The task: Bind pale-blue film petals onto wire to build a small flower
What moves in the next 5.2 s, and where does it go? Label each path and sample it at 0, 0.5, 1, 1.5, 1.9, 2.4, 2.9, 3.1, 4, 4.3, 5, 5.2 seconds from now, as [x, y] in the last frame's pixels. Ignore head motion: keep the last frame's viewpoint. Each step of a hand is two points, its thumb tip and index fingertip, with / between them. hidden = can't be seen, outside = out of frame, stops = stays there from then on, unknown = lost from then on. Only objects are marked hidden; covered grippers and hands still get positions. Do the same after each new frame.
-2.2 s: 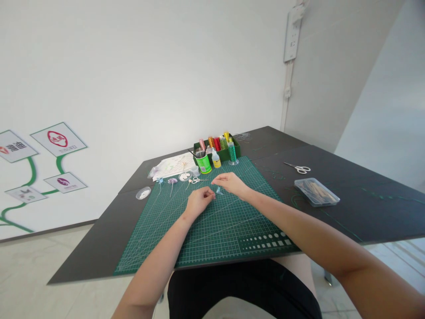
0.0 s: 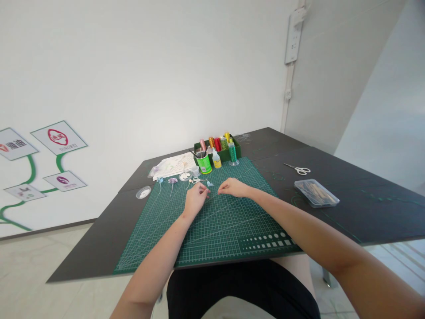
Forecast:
pale-blue film flower on wire stem: [209, 184] [207, 183] [205, 182] [207, 182] [210, 183] [205, 181] [201, 180] stops
left hand: [207, 190]/[207, 191] [206, 189]/[206, 188] [205, 187]/[205, 188] [207, 188]/[207, 188] [210, 189]/[211, 190] [207, 186]/[207, 185] [202, 183]/[201, 183] stops
right hand: [219, 192]/[218, 195] [217, 192]/[215, 195] [223, 178]/[222, 181] [215, 186]/[212, 188] [210, 189]/[209, 192] [214, 184]/[214, 188] [232, 177]/[232, 179] [239, 172]/[239, 174] [254, 166]/[254, 167] [256, 165]/[254, 166] [249, 168]/[245, 168] [242, 171]/[237, 170]

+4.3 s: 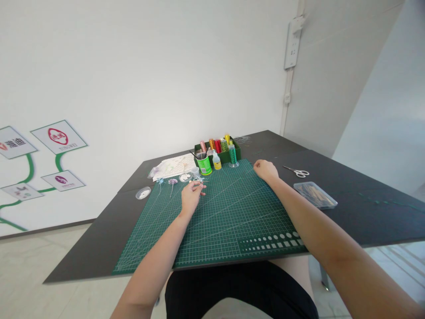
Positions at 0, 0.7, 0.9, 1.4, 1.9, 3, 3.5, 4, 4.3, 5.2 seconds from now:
pale-blue film flower on wire stem: [201, 180] [202, 180] [203, 180] [211, 184] [210, 183] [211, 186] [219, 192] [220, 193] [219, 191] [211, 184]
left hand: [202, 185]/[203, 184] [203, 185]/[203, 184] [203, 185]/[204, 185] [211, 189]/[211, 189] [211, 189]/[211, 189] [209, 192]/[211, 193] [214, 197]/[217, 196] [216, 197]/[219, 198] [215, 195]/[217, 196] [209, 191]/[211, 189]
right hand: [256, 167]/[254, 168] [249, 170]/[245, 169] [242, 172]/[238, 172] [215, 192]/[212, 194] [214, 191]/[209, 193] [213, 190]/[211, 193] [215, 183]/[211, 187] [217, 185]/[213, 188] [218, 186]/[215, 189] [217, 189]/[214, 193]

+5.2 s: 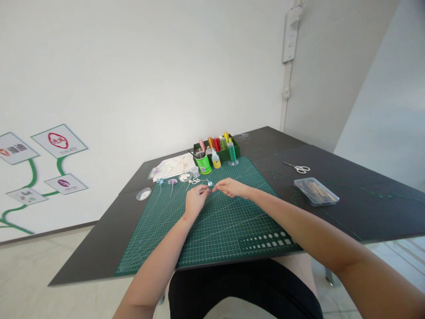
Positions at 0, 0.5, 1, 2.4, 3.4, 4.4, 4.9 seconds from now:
pale-blue film flower on wire stem: [210, 183] [208, 182] [209, 183] [216, 174] [212, 179] stops
left hand: [209, 190]/[211, 189] [207, 188]/[209, 187] [208, 189]/[210, 189] [218, 190]/[219, 193] [214, 187]/[216, 188] stops
right hand: [216, 188]/[213, 192] [228, 174]/[226, 170] [210, 190]/[207, 187] [215, 178]/[213, 180] [212, 183]/[211, 187] stops

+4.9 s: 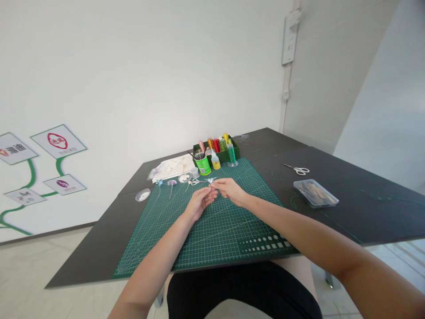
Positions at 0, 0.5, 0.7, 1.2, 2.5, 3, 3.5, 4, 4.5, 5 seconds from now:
pale-blue film flower on wire stem: [211, 181] [211, 181] [210, 180] [210, 180] [210, 180] [210, 181] [211, 180] [209, 181] [210, 183] [221, 192]
left hand: [212, 188]/[214, 189] [212, 188]/[213, 189] [212, 188]/[213, 190] [212, 188]/[213, 190] [212, 187]/[213, 188] [211, 187]/[214, 188] [211, 187]/[213, 188] [207, 186]/[209, 187] [208, 188]/[209, 189] [216, 197]/[218, 198]

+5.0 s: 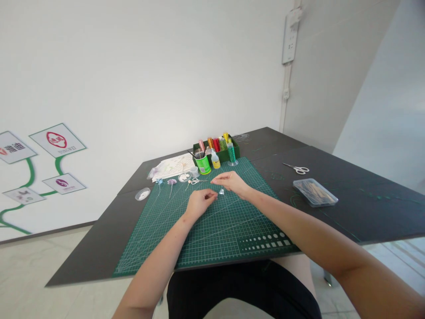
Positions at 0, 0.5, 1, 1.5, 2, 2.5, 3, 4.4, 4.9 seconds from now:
pale-blue film flower on wire stem: [221, 191] [222, 192] [212, 185] [210, 185] [205, 182] [209, 184] [213, 191] [221, 198] [218, 193]
left hand: [216, 196]/[219, 197] [216, 195]/[219, 196] [208, 191]/[210, 191] [208, 192]/[210, 192] [204, 188]/[207, 188] [204, 190]/[206, 189] [209, 195]/[212, 196] [213, 202]/[214, 204] [213, 198]/[213, 198]
right hand: [213, 181]/[211, 183] [218, 183]/[216, 185] [214, 193]/[214, 195] [213, 195]/[214, 198] [219, 181]/[218, 177] [205, 196]/[205, 196] [209, 188]/[207, 193] [214, 185]/[213, 188] [216, 189]/[215, 194]

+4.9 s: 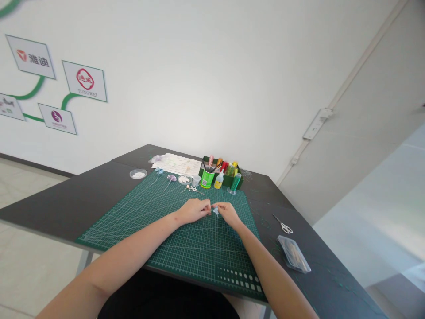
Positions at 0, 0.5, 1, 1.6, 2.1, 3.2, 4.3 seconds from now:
pale-blue film flower on wire stem: [216, 211] [206, 196] [202, 195] [204, 195] [209, 197] [209, 198] [204, 191]
left hand: [209, 212]/[209, 213] [201, 201]/[201, 200] [198, 199]/[199, 201] [199, 200]/[200, 200] [204, 202]/[206, 203] [206, 202]/[206, 203] [200, 195]/[201, 196]
right hand: [214, 206]/[209, 209] [210, 209]/[207, 214] [215, 202]/[212, 206] [214, 203]/[212, 200] [225, 198]/[229, 187] [231, 197]/[228, 200] [229, 207]/[223, 196]

